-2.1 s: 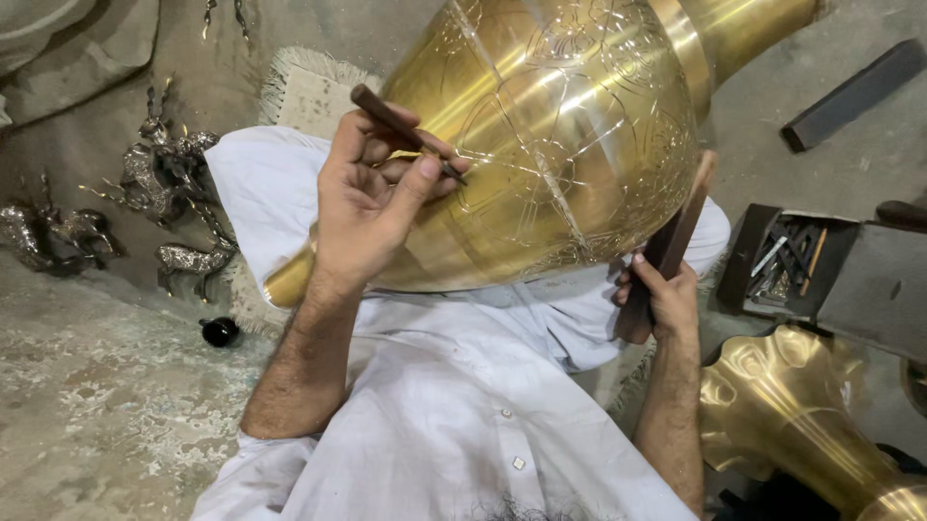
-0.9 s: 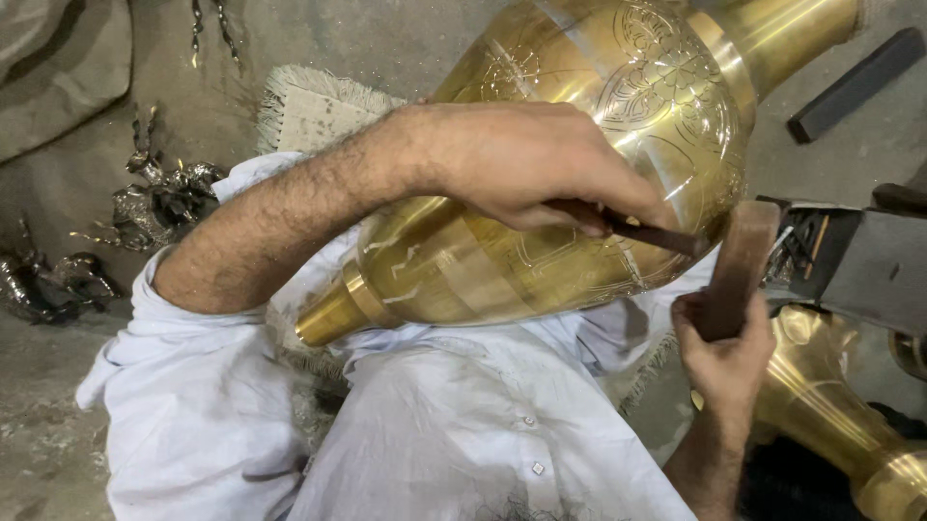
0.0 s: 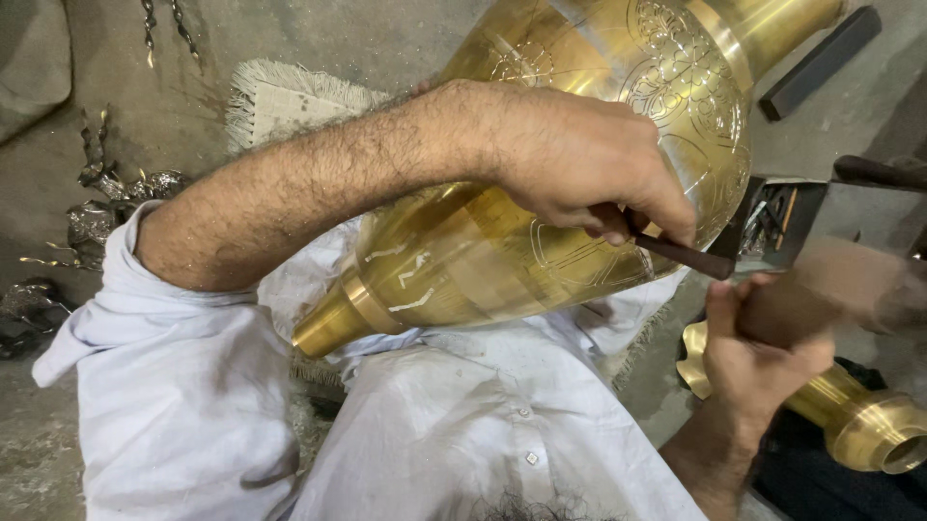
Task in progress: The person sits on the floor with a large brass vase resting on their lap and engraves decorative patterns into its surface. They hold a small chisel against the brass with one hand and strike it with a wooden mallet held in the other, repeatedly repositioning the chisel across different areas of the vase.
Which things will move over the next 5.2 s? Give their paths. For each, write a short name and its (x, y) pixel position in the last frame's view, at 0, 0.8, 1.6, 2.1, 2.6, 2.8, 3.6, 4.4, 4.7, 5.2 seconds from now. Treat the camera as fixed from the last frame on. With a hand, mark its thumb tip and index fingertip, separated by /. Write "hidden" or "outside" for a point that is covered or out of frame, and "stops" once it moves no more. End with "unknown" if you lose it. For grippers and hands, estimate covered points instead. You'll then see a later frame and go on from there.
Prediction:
large engraved brass vase: (572, 166) (564, 171) (569, 170) (565, 166) (564, 165) (563, 166) (562, 166) (564, 157) (585, 170) (616, 186)
small dark-handled chisel: (666, 250) (653, 254) (664, 253) (661, 255) (660, 253) (657, 252) (637, 248) (354, 152) (452, 161) (557, 175)
flat wooden mallet: (811, 297) (753, 289) (775, 302) (830, 325) (854, 327) (855, 326) (817, 313) (709, 204) (706, 209) (701, 214)
left hand: (621, 250)/(674, 249) (611, 257)/(663, 256) (619, 256)/(672, 252) (610, 255)/(661, 255) (603, 254)/(664, 249) (602, 255)/(663, 252) (603, 256)/(661, 257) (375, 177)/(358, 141) (471, 191)/(457, 154) (566, 210)/(569, 155)
right hand: (716, 286)/(762, 285) (720, 277)/(764, 274) (729, 283)/(770, 282) (723, 267)/(784, 269) (713, 271)/(757, 271) (735, 270)/(783, 271) (727, 275)/(781, 266) (662, 219)/(658, 217) (662, 224)/(655, 224) (655, 231)/(650, 228)

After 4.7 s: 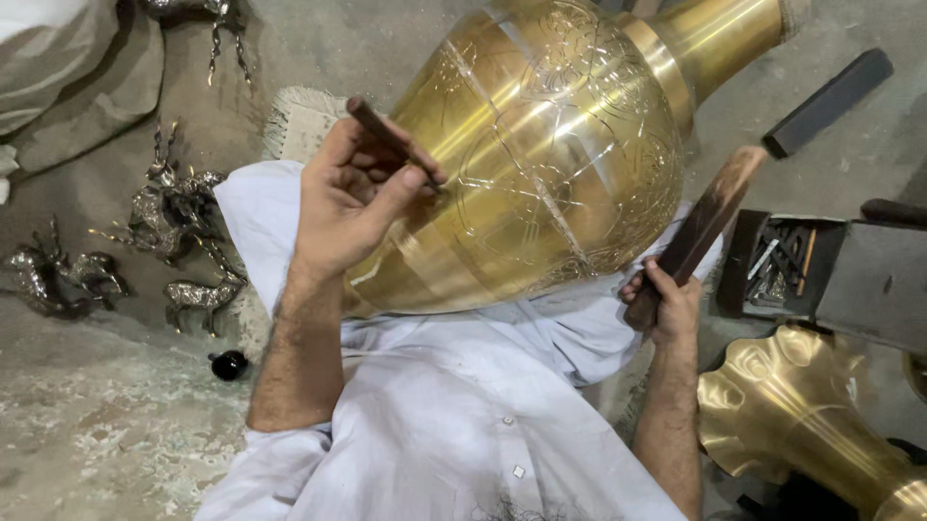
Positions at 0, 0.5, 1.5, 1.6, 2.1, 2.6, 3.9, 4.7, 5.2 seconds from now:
large engraved brass vase: (521, 162) (539, 170) (590, 180) (588, 175) (553, 159) (512, 159) (486, 165) (473, 171) (473, 166)
small dark-handled chisel: (397, 145) (479, 155) (544, 116) (521, 106) (436, 106) (477, 118) (511, 137) (522, 140) (520, 145)
flat wooden mallet: (695, 236) (693, 242) (720, 254) (711, 250) (705, 237) (846, 45) outside outside outside
left hand: (414, 174)/(402, 139) (491, 189)/(490, 138) (550, 163)/(554, 105) (533, 153)/(531, 95) (456, 139)/(445, 90) (489, 144)/(481, 109) (518, 165)/(505, 111) (524, 174)/(511, 126) (525, 174)/(507, 123)
right hand: (649, 249)/(645, 250) (643, 257)/(641, 255) (659, 280)/(671, 266) (654, 275)/(667, 264) (675, 249)/(677, 243) (780, 150)/(824, 76) outside outside outside

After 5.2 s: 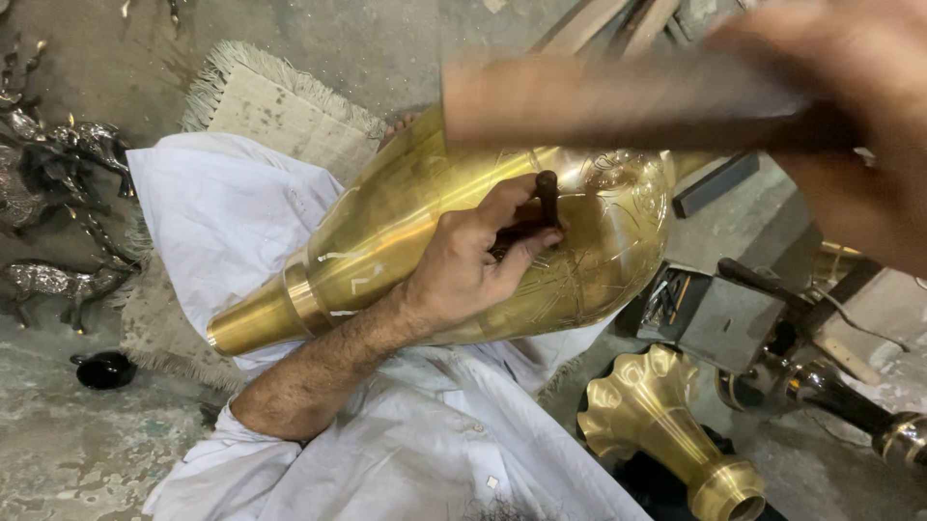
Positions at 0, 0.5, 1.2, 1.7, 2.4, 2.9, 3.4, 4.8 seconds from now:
large engraved brass vase: (500, 217) (499, 219) (523, 213) (538, 216) (545, 210) (539, 210) (540, 206) (534, 222)
small dark-handled chisel: (550, 211) (544, 208) (670, 204) (663, 242) (652, 256) (652, 246) (653, 236) (668, 207)
flat wooden mallet: (645, 104) (646, 95) (653, 326) (639, 316) (745, 351) (721, 313) (705, 287) (786, 237)
left hand: (548, 238)/(543, 188) (539, 239)/(533, 202) (631, 222)/(689, 188) (629, 244)/(691, 268) (613, 246)/(659, 276) (616, 241)/(660, 268) (622, 237)/(671, 248) (630, 221)/(677, 220)
right hand: (747, 140)/(693, 66) (764, 162)/(710, 52) (595, 346)/(616, 341) (611, 333)/(647, 326) (656, 306)/(696, 309) (648, 299)/(678, 299) (663, 289)/(686, 293) (693, 257)/(725, 256)

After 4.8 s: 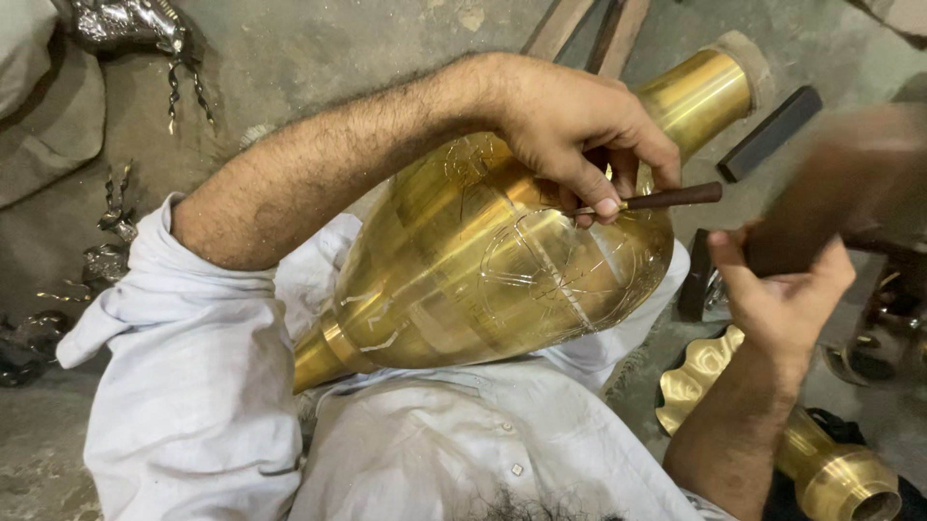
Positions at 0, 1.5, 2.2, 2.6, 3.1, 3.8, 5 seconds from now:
large engraved brass vase: (514, 243) (496, 248) (491, 250) stops
small dark-handled chisel: (649, 201) (641, 195) (640, 199) (632, 199) (629, 203) (621, 201) (603, 173)
flat wooden mallet: (826, 195) (863, 192) (834, 199) (906, 231) (871, 205) (782, 192) (889, 144)
left hand: (610, 224)/(665, 211) (602, 217)/(666, 194) (603, 216)/(664, 198) (600, 221)/(671, 190) (595, 225)/(661, 197) (586, 223)/(660, 185) (570, 206)/(626, 151)
right hand: (718, 236)/(757, 229) (749, 225)/(785, 228) (762, 237)/(799, 238) (791, 230)/(825, 230) (786, 239)/(820, 234) (772, 218)/(807, 218) (764, 168)/(806, 150)

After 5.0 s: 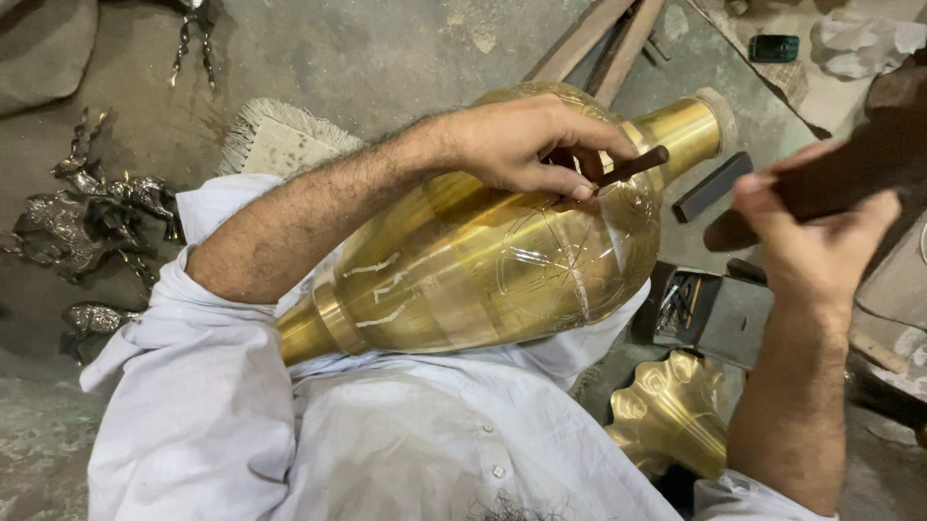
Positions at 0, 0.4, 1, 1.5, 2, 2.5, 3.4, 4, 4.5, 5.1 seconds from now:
small dark-handled chisel: (618, 174) (606, 156) (582, 144) (557, 143) (538, 152) (534, 153) (538, 166) (540, 170) (540, 177) (543, 192)
flat wooden mallet: (833, 177) (784, 86) (668, 89) (659, 59) (608, 36) (586, 46) (697, 11) (697, 13) (711, 34) (580, 120)
left hand: (588, 198)/(639, 157) (581, 188)/(613, 132) (568, 180)/(587, 132) (554, 176)/(562, 139) (543, 185)/(539, 145) (540, 188)/(530, 142) (545, 196)/(539, 155) (544, 202)/(538, 160) (544, 207)/(537, 166) (546, 216)/(539, 173)
right hand: (742, 188)/(772, 178) (739, 160)/(771, 139) (717, 155)/(734, 105) (731, 120)/(728, 64) (692, 93)/(689, 32) (695, 87)/(692, 26) (675, 68)/(704, 37) (674, 96)/(688, 40) (677, 99)/(681, 50) (650, 126)/(653, 69)

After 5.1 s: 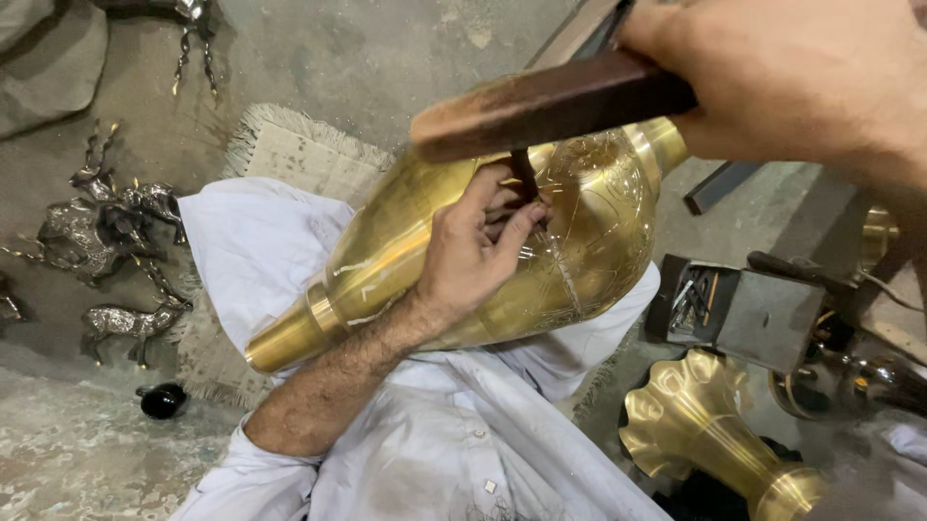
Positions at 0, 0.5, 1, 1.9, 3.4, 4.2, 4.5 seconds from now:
large engraved brass vase: (495, 227) (499, 228) (501, 220) (529, 207) (521, 212) stops
small dark-handled chisel: (527, 182) (533, 184) (511, 156) (537, 141) (587, 134) (591, 139) (592, 140)
flat wooden mallet: (558, 106) (578, 111) (844, 48) hidden (629, 51) (749, 19) (763, 27)
left hand: (531, 207)/(522, 164) (539, 213)/(525, 171) (530, 180)/(517, 150) (550, 170)/(538, 137) (579, 165)/(595, 115) (581, 170)/(601, 121) (586, 172)/(607, 120)
right hand: (631, 107)/(631, 48) (684, 106)/(675, 67) (737, 106)/(764, 45) unknown

